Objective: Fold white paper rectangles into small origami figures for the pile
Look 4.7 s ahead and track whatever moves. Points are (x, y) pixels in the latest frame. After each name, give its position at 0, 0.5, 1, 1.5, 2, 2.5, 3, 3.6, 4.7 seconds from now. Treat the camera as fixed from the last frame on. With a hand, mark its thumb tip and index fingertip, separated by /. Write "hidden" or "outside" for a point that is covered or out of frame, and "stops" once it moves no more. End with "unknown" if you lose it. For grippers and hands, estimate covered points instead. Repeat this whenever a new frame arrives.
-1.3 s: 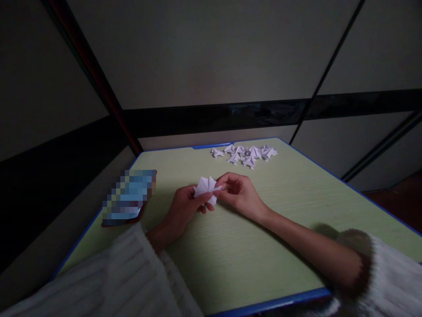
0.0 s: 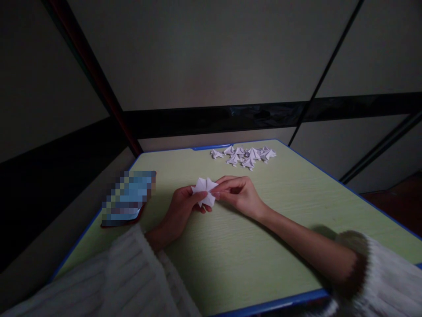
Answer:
left hand: (208, 194)/(210, 196) (211, 195)/(212, 197) (209, 192)/(210, 194) (208, 191)/(211, 189) (212, 193)/(214, 196) (214, 196)/(217, 198) (215, 198)/(215, 202) (207, 187)/(210, 192) (211, 195)/(212, 196)
right hand: (213, 196)/(211, 193) (215, 198)/(212, 197) (211, 196)/(218, 196) (215, 193)/(219, 195) (210, 197)/(220, 198) (214, 196)/(221, 203) (211, 198)/(219, 203) (217, 184)/(218, 190) (215, 203)/(213, 194)

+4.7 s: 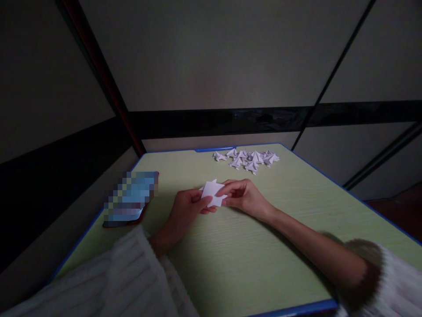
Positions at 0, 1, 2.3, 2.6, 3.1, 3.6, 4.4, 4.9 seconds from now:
left hand: (215, 197)/(216, 198) (217, 199)/(218, 200) (220, 200)/(218, 202) (219, 199)/(217, 201) (221, 200)/(218, 202) (222, 202)/(219, 200) (222, 206)/(219, 202) (218, 202)/(219, 207)
right hand: (220, 206)/(217, 196) (216, 202)/(221, 202) (217, 198)/(223, 206) (218, 198)/(222, 205) (218, 201)/(224, 207) (217, 198)/(223, 208) (217, 202)/(222, 209) (216, 207)/(220, 209)

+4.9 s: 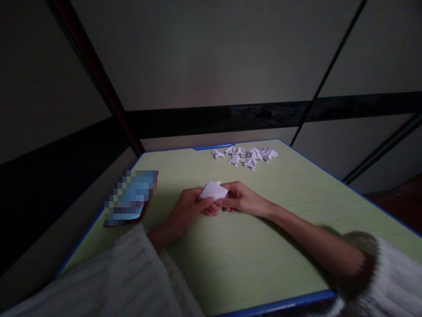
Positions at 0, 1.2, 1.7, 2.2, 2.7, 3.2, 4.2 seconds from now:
right hand: (215, 203)/(219, 205) (220, 207)/(224, 206) (214, 201)/(221, 206) (215, 198)/(219, 203) (216, 193)/(217, 190) (217, 185)/(220, 186) (218, 185)/(222, 184)

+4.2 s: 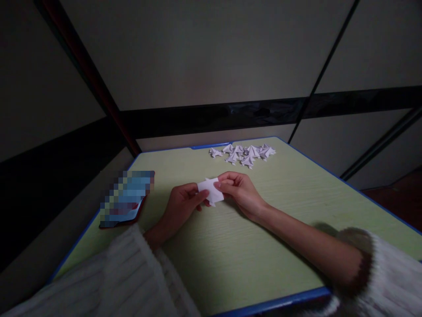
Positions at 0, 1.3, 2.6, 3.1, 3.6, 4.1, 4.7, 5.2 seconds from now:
left hand: (211, 194)/(211, 199) (207, 194)/(209, 189) (208, 196)/(209, 192) stops
right hand: (214, 185)/(218, 184) (214, 184)/(216, 188) (218, 184)/(222, 196) (218, 186)/(220, 195) (218, 186)/(220, 195) (219, 186)/(222, 196) (214, 184)/(217, 196) (215, 183)/(217, 195)

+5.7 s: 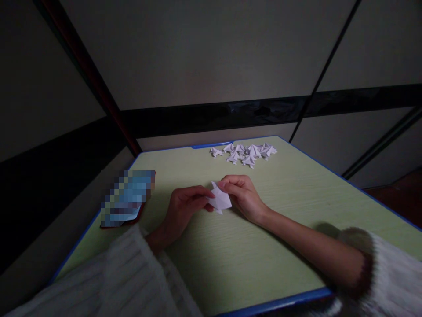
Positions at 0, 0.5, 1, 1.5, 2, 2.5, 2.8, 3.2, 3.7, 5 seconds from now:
white folded origami paper: (220, 198) (219, 198) (217, 195) (217, 199) (217, 198) (214, 203) (216, 195) (214, 198) (209, 181) (211, 191)
left hand: (209, 199)/(213, 196) (212, 198)/(212, 195) (213, 196)/(200, 188) (215, 199)/(202, 190) (215, 198)/(204, 191) (210, 195)/(205, 206) (211, 190)/(210, 200) (207, 194)/(203, 210) (211, 190)/(211, 198) (206, 187)/(209, 192)
right hand: (218, 185)/(221, 195) (218, 184)/(219, 195) (210, 191)/(216, 194) (214, 187)/(216, 195) (212, 186)/(217, 196) (210, 190)/(213, 201) (213, 184)/(216, 194) (211, 186)/(214, 193) (212, 187)/(219, 186) (212, 188)/(210, 187)

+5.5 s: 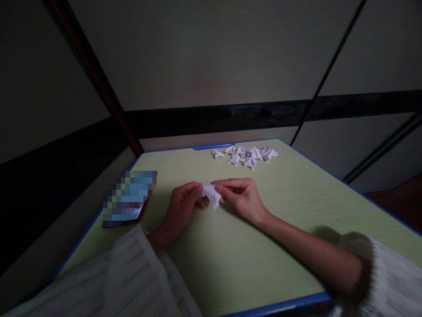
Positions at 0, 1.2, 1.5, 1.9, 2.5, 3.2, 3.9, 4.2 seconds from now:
left hand: (204, 187)/(210, 192) (204, 189)/(209, 191) (204, 189)/(209, 193) (205, 190)/(208, 194) (208, 192)/(209, 195) (210, 189)/(211, 190) (219, 201)/(219, 205) (218, 202)/(218, 206)
right hand: (216, 189)/(209, 185) (218, 191)/(209, 188) (218, 190)/(210, 188) (220, 191)/(212, 194) (224, 194)/(209, 199) (219, 193)/(208, 190) (220, 196)/(220, 198) (218, 199)/(217, 201)

